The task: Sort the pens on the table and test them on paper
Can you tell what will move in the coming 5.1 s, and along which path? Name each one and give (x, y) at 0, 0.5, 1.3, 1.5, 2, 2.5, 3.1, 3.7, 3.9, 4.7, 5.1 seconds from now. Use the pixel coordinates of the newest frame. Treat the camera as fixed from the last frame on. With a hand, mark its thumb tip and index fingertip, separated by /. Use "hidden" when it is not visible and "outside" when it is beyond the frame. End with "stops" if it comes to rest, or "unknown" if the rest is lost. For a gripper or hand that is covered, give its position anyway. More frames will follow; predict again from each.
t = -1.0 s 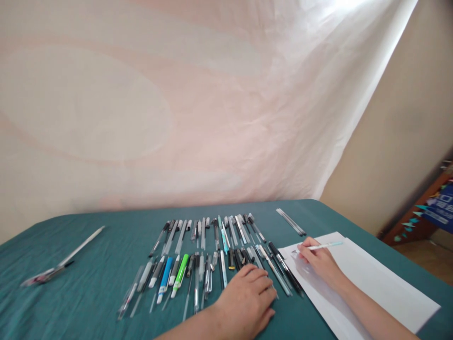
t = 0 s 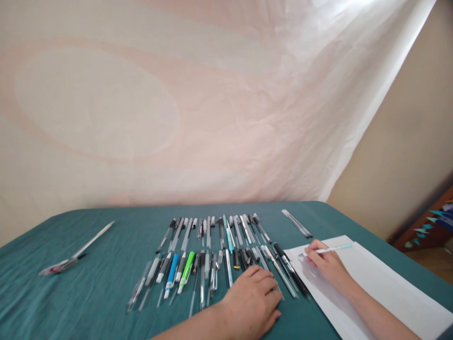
white pen with light blue end: (328, 249) (328, 250) (328, 250) (329, 249) (327, 249) (326, 249) (327, 250) (308, 236) (276, 218) (279, 238) (279, 271)
small clear pen cap: hidden hidden hidden hidden hidden hidden hidden hidden hidden (258, 233) (255, 252)
left hand: (284, 318)/(285, 299) (285, 319)/(286, 300) (285, 318)/(286, 301) (285, 318)/(287, 300) (286, 315)/(289, 299) (286, 315)/(290, 299) (286, 315)/(290, 300) (280, 305)/(283, 291) (279, 304)/(281, 291) (262, 268)/(260, 247) (255, 256)/(258, 252)
right hand: (308, 249)/(312, 260) (308, 249)/(312, 260) (308, 250)/(312, 259) (309, 250)/(311, 258) (308, 249)/(310, 258) (308, 250)/(311, 258) (310, 252)/(313, 258) (292, 229)/(286, 230) (265, 216)/(266, 215) (263, 236)/(265, 233) (263, 260)/(263, 257)

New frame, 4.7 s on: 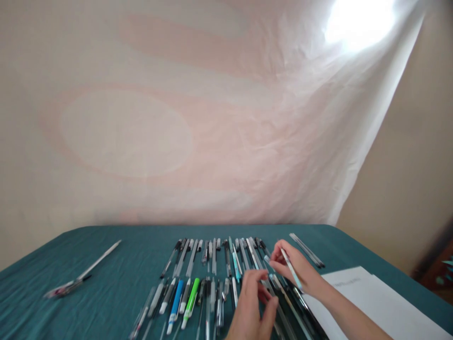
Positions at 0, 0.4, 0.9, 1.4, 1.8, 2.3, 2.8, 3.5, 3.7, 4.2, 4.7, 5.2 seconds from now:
white pen with light blue end: (291, 267) (304, 308) (336, 309) (325, 294) (322, 298) (303, 282) (308, 286) (301, 293) (298, 275) (309, 249) stops
small clear pen cap: (268, 260) (267, 283) (257, 277) (267, 285) (279, 297) hidden hidden hidden hidden hidden hidden hidden
left hand: (275, 302)/(272, 277) (268, 287)/(270, 283) (254, 266)/(255, 273) (262, 273)/(262, 279) (282, 293)/(279, 298) (274, 285)/(276, 290) (274, 287)/(277, 297) (272, 288)/(273, 286) (266, 285)/(259, 262) (273, 312)/(288, 315) (275, 321)/(289, 322) (275, 320)/(289, 322)
right hand: (274, 264)/(276, 260) (276, 292)/(276, 289) (302, 282)/(280, 291) (297, 274)/(290, 294) (290, 279)/(287, 300) (313, 253)/(302, 276) (303, 256)/(298, 281) (306, 290)/(305, 298) (313, 275)/(314, 282) (318, 257)/(319, 264) (316, 258)/(317, 263) (315, 257)/(314, 259)

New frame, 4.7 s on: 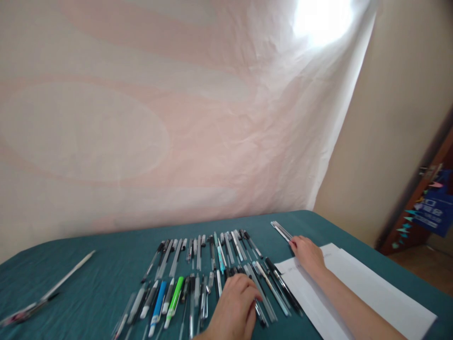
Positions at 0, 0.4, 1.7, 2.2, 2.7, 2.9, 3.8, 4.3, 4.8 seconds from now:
clear pen with black grip: (252, 243) (252, 243) (259, 239) (244, 246) (237, 257) (236, 257) (243, 262) (243, 262) (241, 267)
thin pen refill: hidden hidden hidden hidden hidden hidden (209, 238) (211, 239) (229, 250)
left hand: (252, 305)/(264, 304) (251, 305)/(263, 304) (248, 307)/(261, 302) (237, 259)/(239, 257) (229, 249)/(231, 255) (231, 249)/(228, 251) (202, 230)/(204, 229) (206, 232)/(208, 231) (232, 249)/(235, 252)
right hand: (292, 242)/(293, 246) (291, 242)/(291, 244) (261, 242)/(262, 238) (251, 256)/(248, 253) (243, 268)/(241, 263) (243, 270)/(241, 265) (255, 273)/(248, 271) (254, 272)/(248, 271) (243, 270)/(243, 269)

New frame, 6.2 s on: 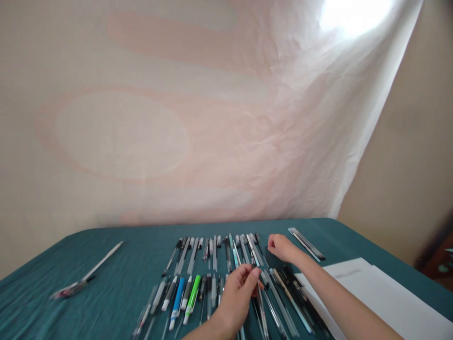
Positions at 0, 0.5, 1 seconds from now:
left hand: (259, 268)/(263, 279) (265, 279)/(268, 287) (266, 281)/(269, 289)
right hand: (267, 246)/(266, 241) (268, 248)/(264, 249) (264, 254)/(262, 255)

